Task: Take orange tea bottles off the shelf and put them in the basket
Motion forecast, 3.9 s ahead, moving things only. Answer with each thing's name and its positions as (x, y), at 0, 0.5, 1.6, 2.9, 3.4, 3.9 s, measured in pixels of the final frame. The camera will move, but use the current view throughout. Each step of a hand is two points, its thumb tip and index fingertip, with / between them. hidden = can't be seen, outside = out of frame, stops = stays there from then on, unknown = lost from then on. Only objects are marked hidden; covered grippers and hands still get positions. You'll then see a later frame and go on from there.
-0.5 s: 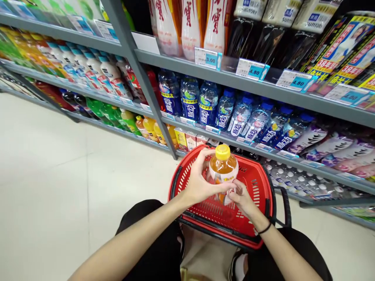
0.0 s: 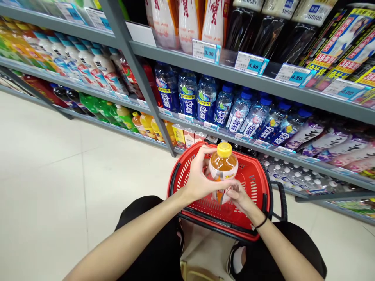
orange drink bottle with yellow cap and white label: (223, 173) (212, 162) (216, 161) (221, 157) (213, 157) (219, 163)
left hand: (235, 184)/(219, 153) (211, 140)/(205, 141) (194, 132)/(208, 134) (194, 134)/(208, 130) (186, 132)/(202, 123) (218, 151)/(218, 139)
right hand: (226, 193)/(218, 182) (230, 180)/(212, 189) (231, 187)/(239, 171) (238, 173)/(220, 183) (227, 189)/(235, 171) (229, 188)/(233, 172)

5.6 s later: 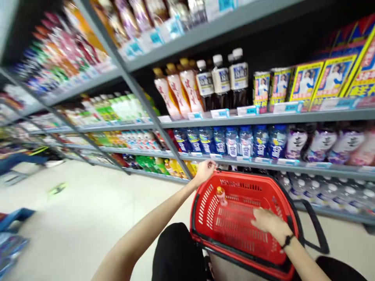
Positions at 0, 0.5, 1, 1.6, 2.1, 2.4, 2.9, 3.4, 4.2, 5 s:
orange drink bottle with yellow cap and white label: (166, 95) (166, 96) (166, 96) (189, 156) (223, 188) (225, 190) (225, 191) (223, 191) (217, 184) (218, 182)
left hand: (213, 165)/(215, 166) (166, 103)/(156, 92) (175, 103)/(165, 99) (194, 153)/(192, 153) (221, 181)/(214, 162) (221, 187)/(212, 162) (222, 187)/(214, 164) (221, 186)/(215, 166) (203, 168)/(204, 162) (192, 164)/(202, 159)
right hand: (255, 222)/(252, 221) (249, 229)/(244, 227) (248, 227)/(243, 222) (229, 199)/(227, 197) (223, 207)/(221, 198) (229, 204)/(222, 200) (229, 206)/(222, 200) (222, 208)/(221, 198) (228, 195)/(212, 205) (230, 203)/(231, 184)

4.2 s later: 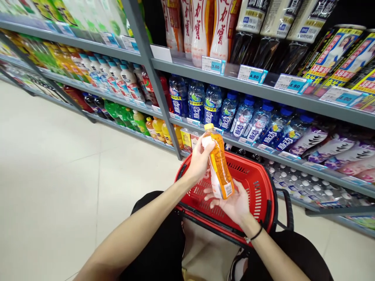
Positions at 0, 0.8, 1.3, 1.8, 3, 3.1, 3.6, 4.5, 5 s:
left hand: (215, 142)/(213, 135) (199, 132)/(211, 130) (200, 134)/(212, 130) (200, 135)/(212, 132) (198, 132)/(212, 135) (198, 132)/(212, 135) (197, 132)/(210, 139) (199, 134)/(217, 135) (202, 137)/(217, 136)
right hand: (231, 178)/(211, 184) (231, 186)/(240, 168) (232, 186)/(242, 169) (240, 178)/(222, 181) (231, 186)/(242, 169) (232, 188)/(245, 168) (244, 190)/(240, 185) (240, 179)/(224, 202) (240, 180)/(226, 198)

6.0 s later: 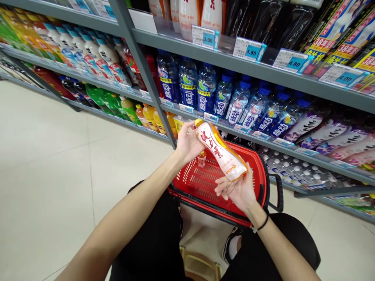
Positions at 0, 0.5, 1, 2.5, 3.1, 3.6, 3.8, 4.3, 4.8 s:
orange drink bottle with yellow cap and white label: (221, 151) (210, 153) (217, 152) (213, 162) (209, 163) stops
orange drink bottle with yellow cap and white label: (190, 15) (190, 15) (190, 15) (190, 15) (190, 15) outside outside outside (227, 148)
left hand: (195, 121)/(212, 123) (189, 116)/(206, 120) (204, 127)/(213, 130) (223, 160)/(220, 157) (215, 116)/(216, 116) outside outside outside (239, 144)/(230, 135)
right hand: (245, 162)/(216, 184) (228, 172)/(221, 166) (232, 171)/(238, 155) (238, 178)/(237, 177) (231, 186)/(231, 182) (231, 185)/(231, 181) (232, 183)/(232, 177) (233, 176)/(233, 164) (225, 171)/(223, 161)

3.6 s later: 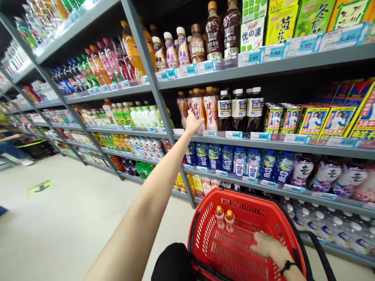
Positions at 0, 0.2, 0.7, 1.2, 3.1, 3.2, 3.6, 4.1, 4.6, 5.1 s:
orange drink bottle with yellow cap and white label: (197, 111) (197, 111) (184, 134) (238, 201) (247, 211) (248, 212) (248, 211) (244, 209) (228, 197) (228, 197)
left hand: (202, 119)/(193, 110) (204, 119)/(199, 115) (205, 134)/(193, 129) (242, 198)/(235, 189) (244, 221)/(239, 186) (244, 225)/(239, 188) (243, 225)/(239, 188) (242, 214)/(238, 186) (224, 184)/(218, 180) (221, 180)/(224, 180)
right hand: (255, 247)/(255, 242) (255, 244)/(255, 236) (253, 234)/(251, 218) (237, 225)/(236, 215) (250, 214)/(235, 223) (251, 216)/(239, 221) (252, 216)/(242, 216) unknown

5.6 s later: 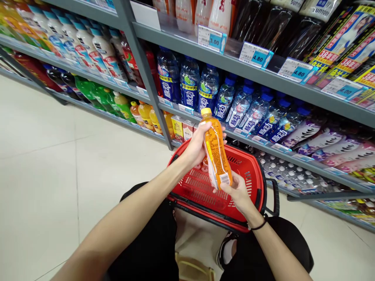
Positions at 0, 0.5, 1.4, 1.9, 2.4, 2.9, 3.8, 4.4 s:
orange drink bottle with yellow cap and white label: (216, 150) (214, 155) (216, 156) (216, 155) (216, 155) (216, 155) (215, 156) (224, 157)
left hand: (213, 122)/(219, 126) (215, 126)/(218, 133) (217, 127)/(222, 131) (216, 127)/(223, 130) (216, 128)/(223, 132) (215, 126)/(223, 132) (217, 130)/(226, 129) (224, 142)/(224, 125)
right hand: (219, 183)/(217, 174) (211, 192)/(213, 176) (213, 192)/(215, 172) (212, 194)/(214, 172) (212, 194)/(214, 173) (211, 194)/(214, 173) (211, 194)/(213, 172) (220, 183)/(221, 173)

